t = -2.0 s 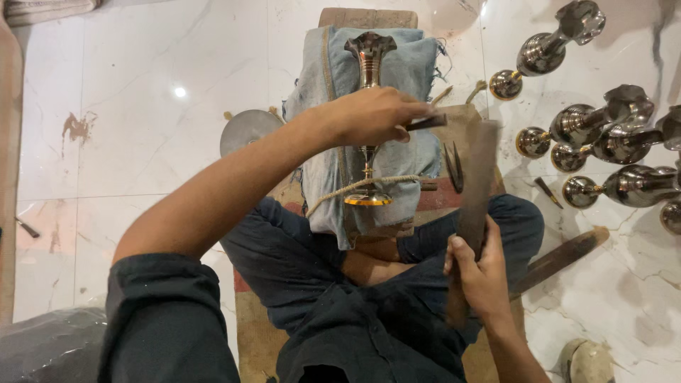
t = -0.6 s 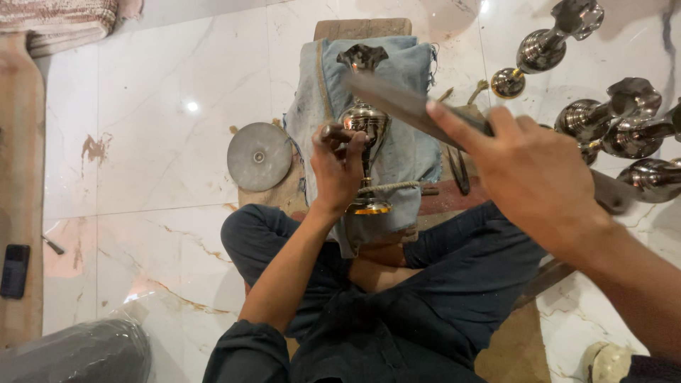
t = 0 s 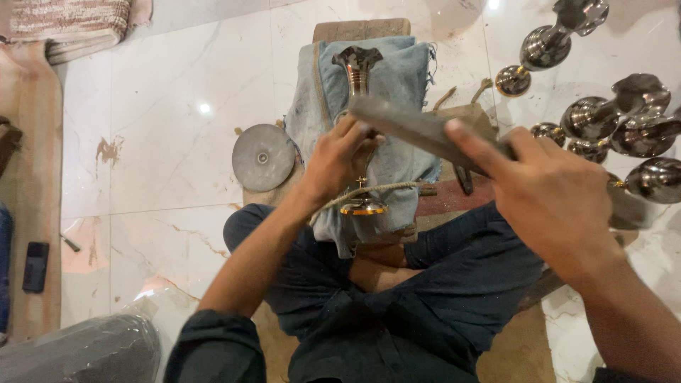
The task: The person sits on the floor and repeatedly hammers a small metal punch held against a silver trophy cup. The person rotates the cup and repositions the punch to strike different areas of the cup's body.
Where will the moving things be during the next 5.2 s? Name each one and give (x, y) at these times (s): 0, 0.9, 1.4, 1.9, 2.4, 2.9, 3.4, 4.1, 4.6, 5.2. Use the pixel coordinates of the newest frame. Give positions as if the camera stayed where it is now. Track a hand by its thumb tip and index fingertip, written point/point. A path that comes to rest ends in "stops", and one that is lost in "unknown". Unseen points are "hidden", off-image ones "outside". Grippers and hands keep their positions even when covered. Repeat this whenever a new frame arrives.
small metal punch: (364, 128) (324, 161) (339, 160) (414, 105) (416, 124) (411, 111) (372, 115) (344, 133) (354, 131) (407, 118)
long dark wooden mallet stick: (495, 160) (429, 204) (394, 193) (496, 152) (512, 172) (596, 114) (509, 114) (482, 103) (434, 116) (511, 160)
left hand: (376, 140)/(377, 124) (345, 159)/(323, 141) (356, 158)/(338, 146) (407, 126)/(426, 83) (405, 141)/(433, 114) (401, 136)/(415, 113) (380, 129)/(377, 103) (366, 128)/(348, 124) (371, 131)/(362, 115) (396, 138)/(410, 112)
right hand: (496, 173)/(461, 132) (391, 226)/(423, 188) (387, 228)/(403, 176) (462, 173)/(497, 140) (491, 179)/(513, 133) (516, 154)/(598, 107) (543, 141)/(487, 87) (483, 113)/(391, 91) (454, 137)/(386, 65) (507, 184)/(512, 127)

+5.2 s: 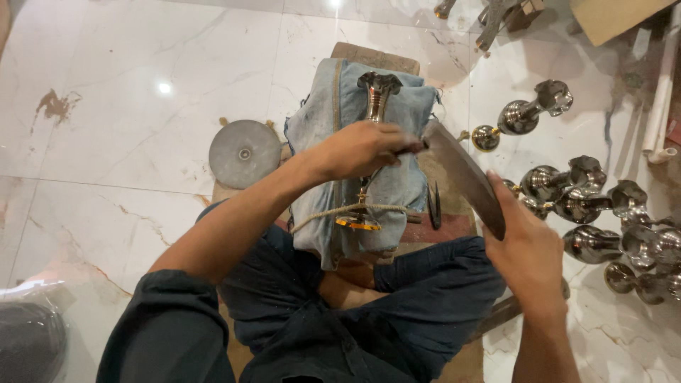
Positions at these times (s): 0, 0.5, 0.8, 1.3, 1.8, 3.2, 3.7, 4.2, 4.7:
small metal punch: (409, 148) (407, 134) (420, 143) (395, 127) (348, 137) (382, 129) (363, 84) (418, 142) (417, 178)
long dark wooden mallet stick: (490, 204) (443, 213) (526, 222) (510, 161) (501, 148) (516, 164) (497, 189) (528, 209) (459, 242)
left hand: (395, 164)/(413, 144) (399, 149)/(424, 119) (401, 156)/(434, 133) (396, 144)/(408, 115) (367, 139)/(355, 127) (386, 142)/(388, 113) (382, 113)/(386, 88) (397, 161)/(430, 139) (397, 177)/(423, 183)
right hand: (482, 225)/(496, 176) (438, 234)/(451, 185) (492, 212)/(533, 204) (494, 179)/(514, 125) (495, 153)/(422, 102) (519, 172)/(483, 120) (465, 204)/(512, 160) (482, 207)/(511, 200) (433, 241)/(471, 233)

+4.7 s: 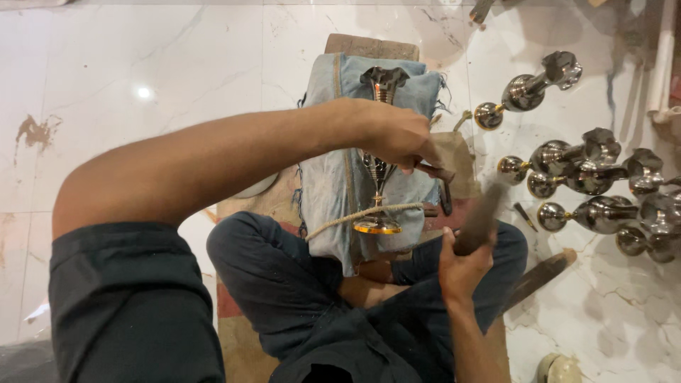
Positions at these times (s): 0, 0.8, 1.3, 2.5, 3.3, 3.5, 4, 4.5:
small metal punch: (430, 170) (436, 143) (385, 121) (352, 39) (370, 199) (357, 188) (351, 179) (410, 106)
long dark wooden mallet stick: (476, 229) (486, 204) (542, 103) (458, 199) (447, 225) (436, 230) (430, 226) (464, 199)
left hand: (409, 172)/(435, 174) (416, 155)/(451, 138) (398, 137)/(395, 108) (376, 73)/(370, 47) (399, 203)/(392, 193) (378, 189)/(367, 177) (377, 181)/(364, 168) (409, 126)/(418, 95)
right hand: (449, 230)/(487, 218) (468, 217)/(506, 185) (512, 132)/(532, 44) (454, 217)/(487, 191) (414, 247)/(433, 214) (405, 250)/(426, 213) (404, 247)/(416, 216) (459, 222)/(468, 166)

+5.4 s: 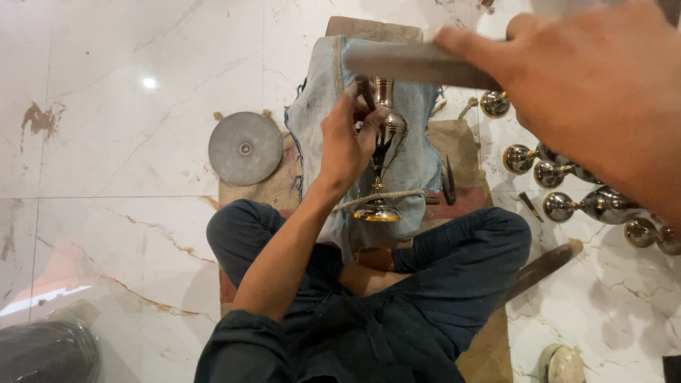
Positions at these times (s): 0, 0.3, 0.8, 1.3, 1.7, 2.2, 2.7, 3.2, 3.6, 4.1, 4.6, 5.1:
small metal punch: (367, 96) (371, 98) (367, 87) (420, 99) (421, 113) (385, 89) (406, 94) (422, 104) (436, 117) (382, 92) (371, 103) (412, 103)
long dark wooden mallet stick: (500, 68) (489, 66) (560, 59) (521, 138) (518, 159) (492, 168) (534, 128) (532, 129) (488, 174) (517, 113) (513, 99) (557, 120)
left hand: (385, 110)/(372, 85) (387, 115)/(375, 88) (387, 105)/(372, 82) (410, 123)/(433, 83) (406, 134)/(430, 106) (395, 108)/(381, 69) (404, 113)/(411, 79) (409, 122)/(427, 91) (414, 132)/(435, 114) (391, 110)/(387, 72) (387, 118)/(376, 96) (407, 124)/(420, 91)
right hand: (510, 68)/(452, 8) (523, 95)/(458, 35) (493, 58)/outside (502, 155)/(537, 97) (494, 169)/(538, 123) (486, 179)/(474, 127) (514, 136)/(521, 77) (491, 152)/(533, 101) (472, 197)/(504, 149) (488, 122)/(516, 66) (520, 99)/(467, 35) (503, 140)/(548, 77)

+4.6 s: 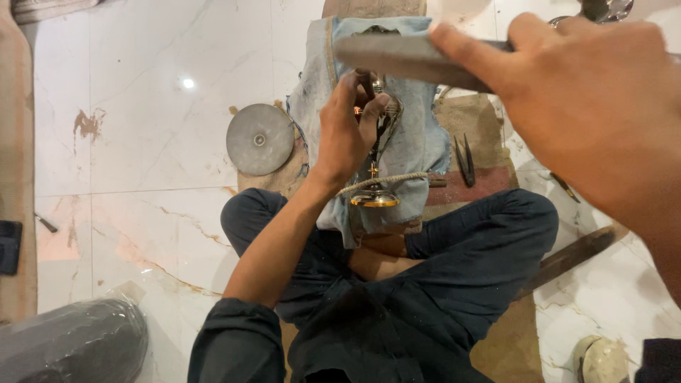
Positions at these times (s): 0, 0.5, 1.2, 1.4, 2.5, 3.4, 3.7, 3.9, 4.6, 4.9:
small metal punch: (366, 85) (408, 81) (432, 101) (381, 58) (351, 107) (380, 67) (359, 81) (353, 87) (407, 68) (428, 79)
long dark wooden mallet stick: (500, 68) (570, 87) (545, 136) (519, 151) (498, 103) (519, 6) (424, 33) (397, 38) (618, 20) (588, 92)
left hand: (384, 99)/(371, 77) (404, 104)/(414, 67) (415, 119)/(445, 91) (399, 84)/(396, 44) (374, 103)/(360, 94) (390, 91)/(380, 46) (381, 91)/(366, 71) (377, 96)/(360, 82) (409, 93)/(412, 48) (416, 108)/(437, 67)
right hand: (511, 67)/(438, 1) (512, 113)/(556, 37) (500, 167)/(551, 122) (485, 177)/(523, 120) (517, 106)/(420, 56) (511, 46)/outside (458, 39)/outside (435, 30)/(363, 6) (565, 77)/(593, 44) (535, 145)/(578, 83)

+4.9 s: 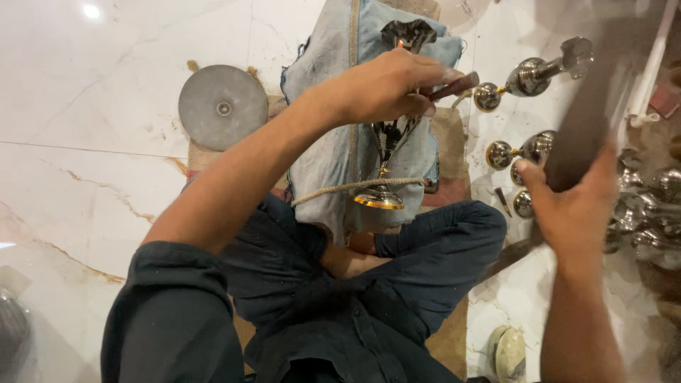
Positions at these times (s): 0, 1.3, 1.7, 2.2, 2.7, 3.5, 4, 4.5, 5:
small metal punch: (449, 88) (410, 72) (429, 85) (434, 102) (421, 88) (377, 106) (400, 87) (436, 113) (436, 113)
long dark wooden mallet stick: (580, 133) (560, 97) (557, 129) (512, 176) (584, 130) (490, 91) (599, 110) (525, 163) (524, 188)
left hand: (429, 113)/(461, 78) (416, 101)/(415, 51) (422, 110)/(442, 65) (425, 118)/(454, 98) (413, 113)/(435, 73) (396, 117)/(384, 92) (411, 106)/(407, 64) (420, 130)/(450, 100) (417, 129)/(451, 97)
right hand: (524, 169)/(574, 124) (536, 118)/(580, 32) (528, 152)/(568, 89) (503, 196)/(547, 150) (514, 138)/(585, 80) (509, 126)/(475, 49) (546, 135)/(562, 75) (502, 172)/(548, 128) (505, 193)/(557, 157)

